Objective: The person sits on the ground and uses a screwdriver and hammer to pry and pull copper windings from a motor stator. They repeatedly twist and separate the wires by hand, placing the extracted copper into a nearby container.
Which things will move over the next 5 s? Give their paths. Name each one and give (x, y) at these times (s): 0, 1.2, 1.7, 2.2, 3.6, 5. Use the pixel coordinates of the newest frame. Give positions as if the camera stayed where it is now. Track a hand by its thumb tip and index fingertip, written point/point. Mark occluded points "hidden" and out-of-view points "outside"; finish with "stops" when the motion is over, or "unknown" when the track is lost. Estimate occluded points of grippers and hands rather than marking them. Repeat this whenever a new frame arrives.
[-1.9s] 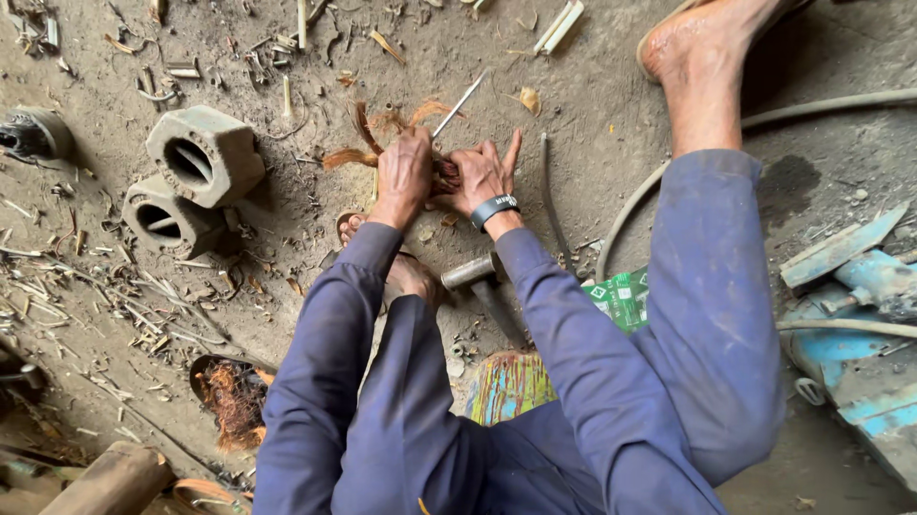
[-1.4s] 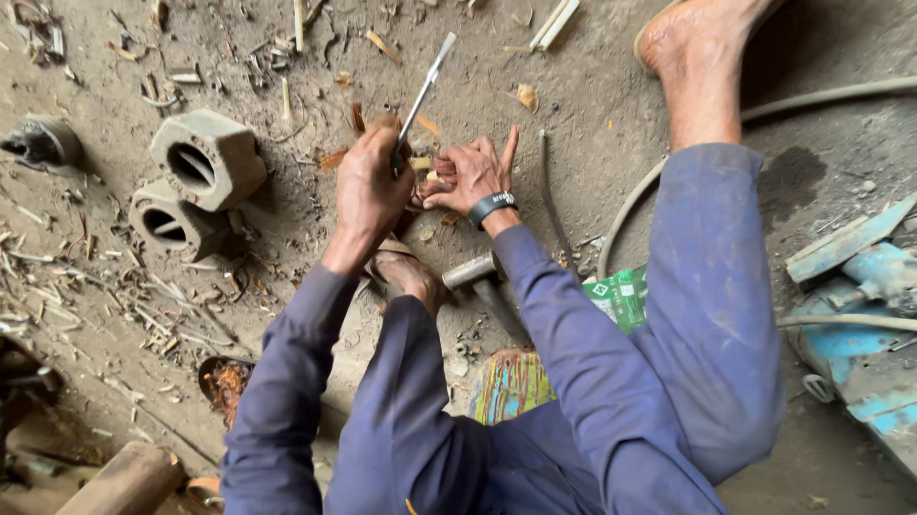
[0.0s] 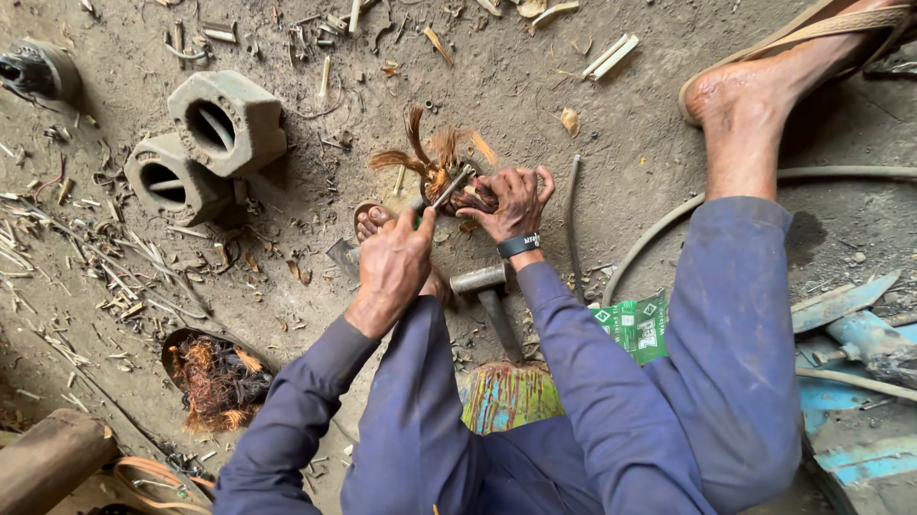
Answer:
green-handled screwdriver: (437, 203) (425, 227) (425, 228) (428, 219) (505, 153) (502, 165)
left hand: (415, 239)/(425, 209) (423, 248)/(411, 241) (420, 253)/(408, 247) (410, 250)/(408, 231) (476, 169)/(483, 134) (466, 181)/(471, 156)
right hand: (453, 216)/(482, 185) (457, 224)/(488, 192) (462, 228)/(491, 192) (466, 223)/(493, 192) (476, 209)/(494, 184) (472, 209)/(494, 181)

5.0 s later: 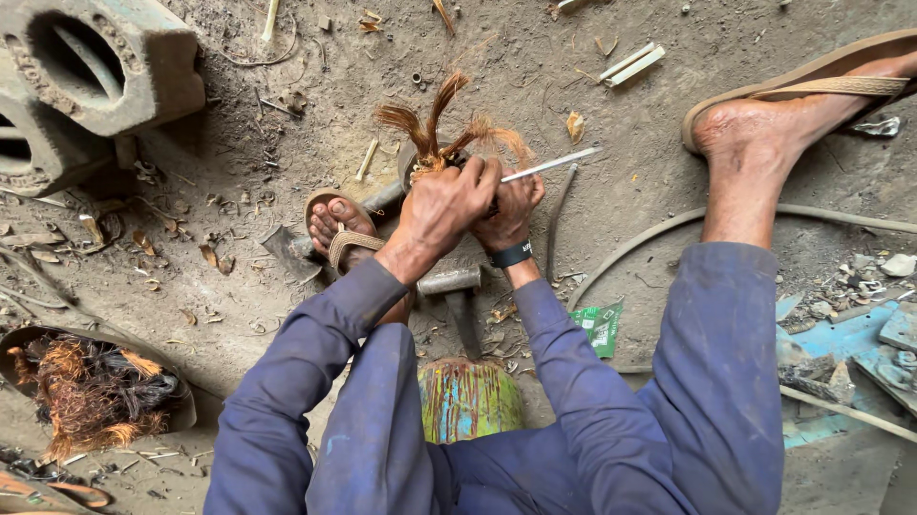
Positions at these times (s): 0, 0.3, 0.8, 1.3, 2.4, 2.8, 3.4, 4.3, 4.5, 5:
green-handled screwdriver: (519, 175) (515, 166) (181, 156) (417, 214) (431, 210) (425, 211) (431, 213) (415, 198) (411, 195) (413, 184)
motor stator with copper windings: (436, 170) (436, 173) (439, 186) (441, 181) (440, 178) (439, 181) (442, 186) (447, 185) (449, 183) (440, 182)
left hand: (474, 184)/(486, 159) (470, 176)/(475, 155) (280, 173)/(257, 146) (404, 265)/(411, 223) (434, 249)/(420, 237) (425, 255)/(419, 228) (437, 257)/(424, 250) (406, 258)/(412, 218) (398, 255)/(403, 222) (411, 249)/(407, 233)
right hand: (456, 202)/(485, 176) (455, 202)/(487, 182) (440, 219)/(485, 188) (439, 218)/(485, 189) (439, 212)/(482, 188) (439, 215)/(481, 184) (444, 217)/(484, 187) (438, 198)/(478, 179) stops

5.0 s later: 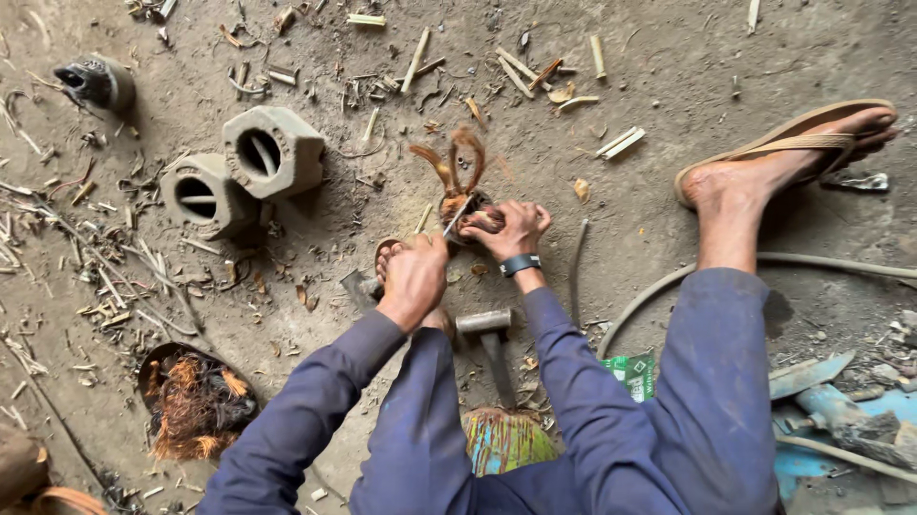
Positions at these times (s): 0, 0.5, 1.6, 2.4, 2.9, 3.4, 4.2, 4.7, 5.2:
green-handled screwdriver: (449, 227) (461, 225) (371, 192) (337, 217) stops
motor stator with copper windings: (466, 216) (473, 218) (467, 211) (482, 218) (473, 216) (473, 215) (465, 222) (458, 237) (440, 235)
left hand: (436, 259)/(434, 246) (450, 254)/(445, 246) (395, 219)/(395, 203) (491, 186)/(476, 186) (481, 171)/(476, 176) (469, 168)/(467, 174) (472, 192)/(459, 192) (430, 225)/(427, 220) (428, 251)/(425, 253)
right hand: (467, 231)/(497, 216) (471, 231)/(502, 219) (466, 230)/(500, 212) (465, 236)/(504, 222) (464, 236)/(503, 221) (462, 236)/(501, 218) (459, 237)/(492, 223) (467, 246)/(489, 240) (477, 229)/(483, 230)

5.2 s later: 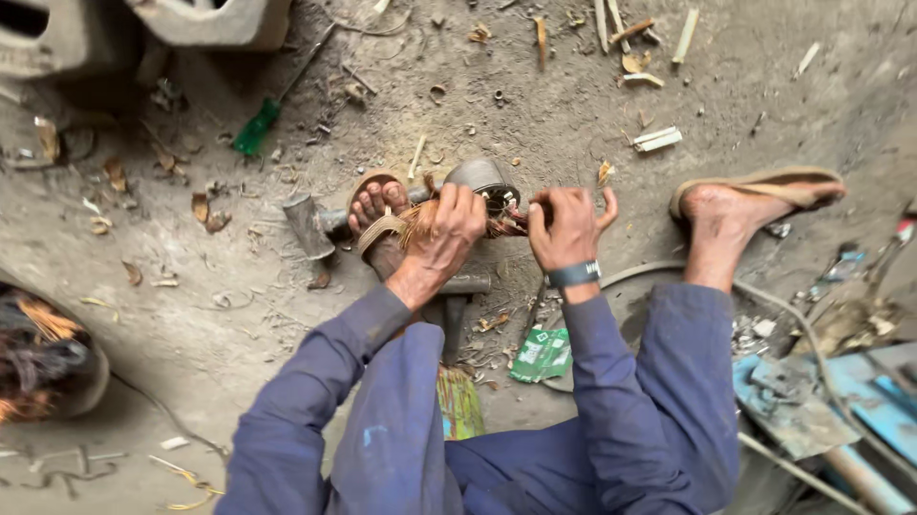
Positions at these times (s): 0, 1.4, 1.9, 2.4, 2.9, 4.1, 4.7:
right hand: (532, 205)/(535, 205) (522, 202)/(528, 207) (526, 205)/(531, 207) (491, 197)/(497, 193) (491, 200)/(499, 201) (486, 208)/(495, 199) (494, 205)/(498, 190)

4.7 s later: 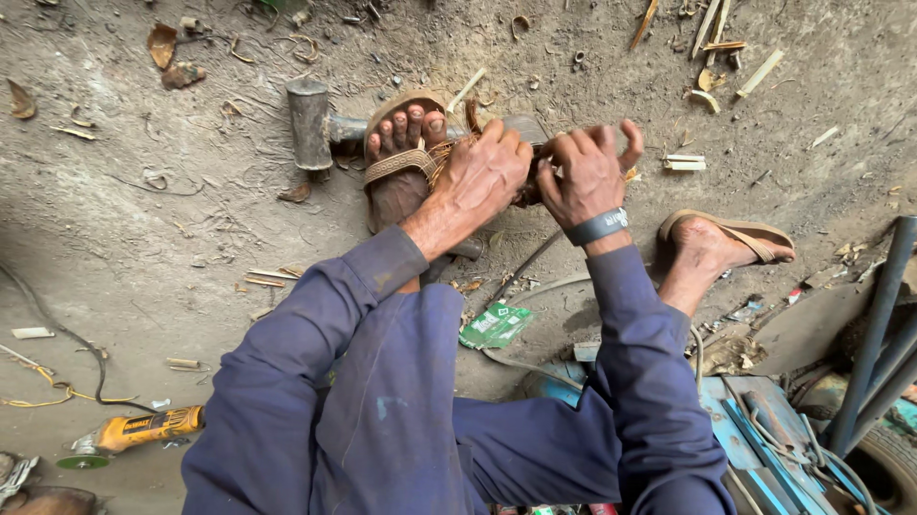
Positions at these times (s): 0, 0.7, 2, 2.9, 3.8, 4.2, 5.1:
motor stator with copper windings: (524, 150) (544, 139) (619, 123) (627, 123) (656, 119) stops
left hand: (511, 159)/(509, 155) (585, 180)/(598, 161) (361, 131)/(370, 121) (460, 260)/(455, 257) (481, 212)/(488, 209) (484, 213)/(488, 211) (489, 212)/(493, 210)
right hand: (541, 163)/(551, 148) (525, 186)/(623, 136) (601, 119)/(673, 90) (658, 125)/(684, 77) (708, 114)/(700, 72) stops

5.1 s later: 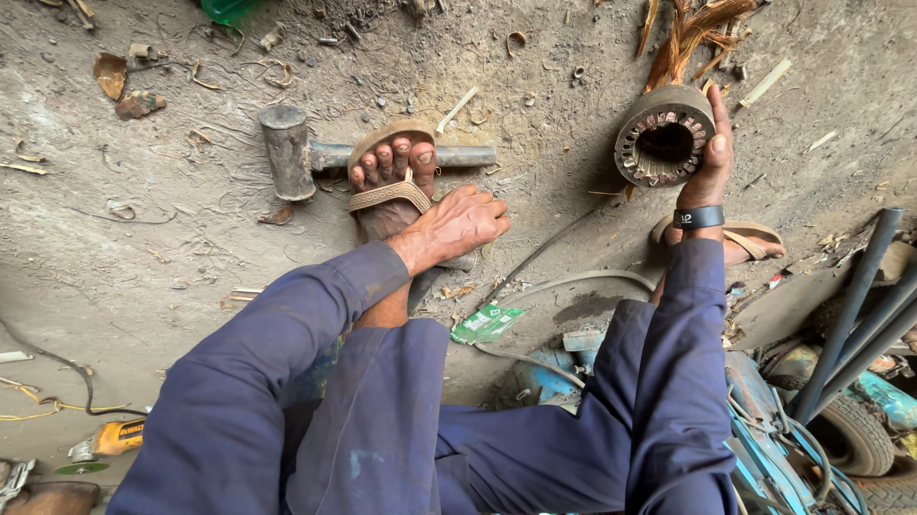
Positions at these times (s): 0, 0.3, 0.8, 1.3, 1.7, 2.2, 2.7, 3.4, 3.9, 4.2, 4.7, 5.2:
motor stator with copper windings: (665, 137) (663, 137) (658, 137) (647, 129) stops
left hand: (490, 230)/(494, 228) (482, 247)/(482, 246) (543, 205)/(541, 206) (590, 154)/(591, 150) (600, 161)/(598, 154) (582, 146)/(579, 141) (588, 146)/(586, 148) (590, 147)/(588, 147) (567, 152)/(560, 152) (593, 154)/(588, 149) (589, 146)/(587, 144) (594, 148)/(588, 139)
right hand: (720, 140)/(716, 88) (719, 141)/(718, 87) (702, 143)/(720, 87) (675, 136)/(709, 88) (674, 135)/(705, 90) (672, 136)/(704, 90) (669, 137)/(707, 94) (668, 139)/(706, 94) (673, 139)/(710, 96) (667, 138)/(708, 99) stops

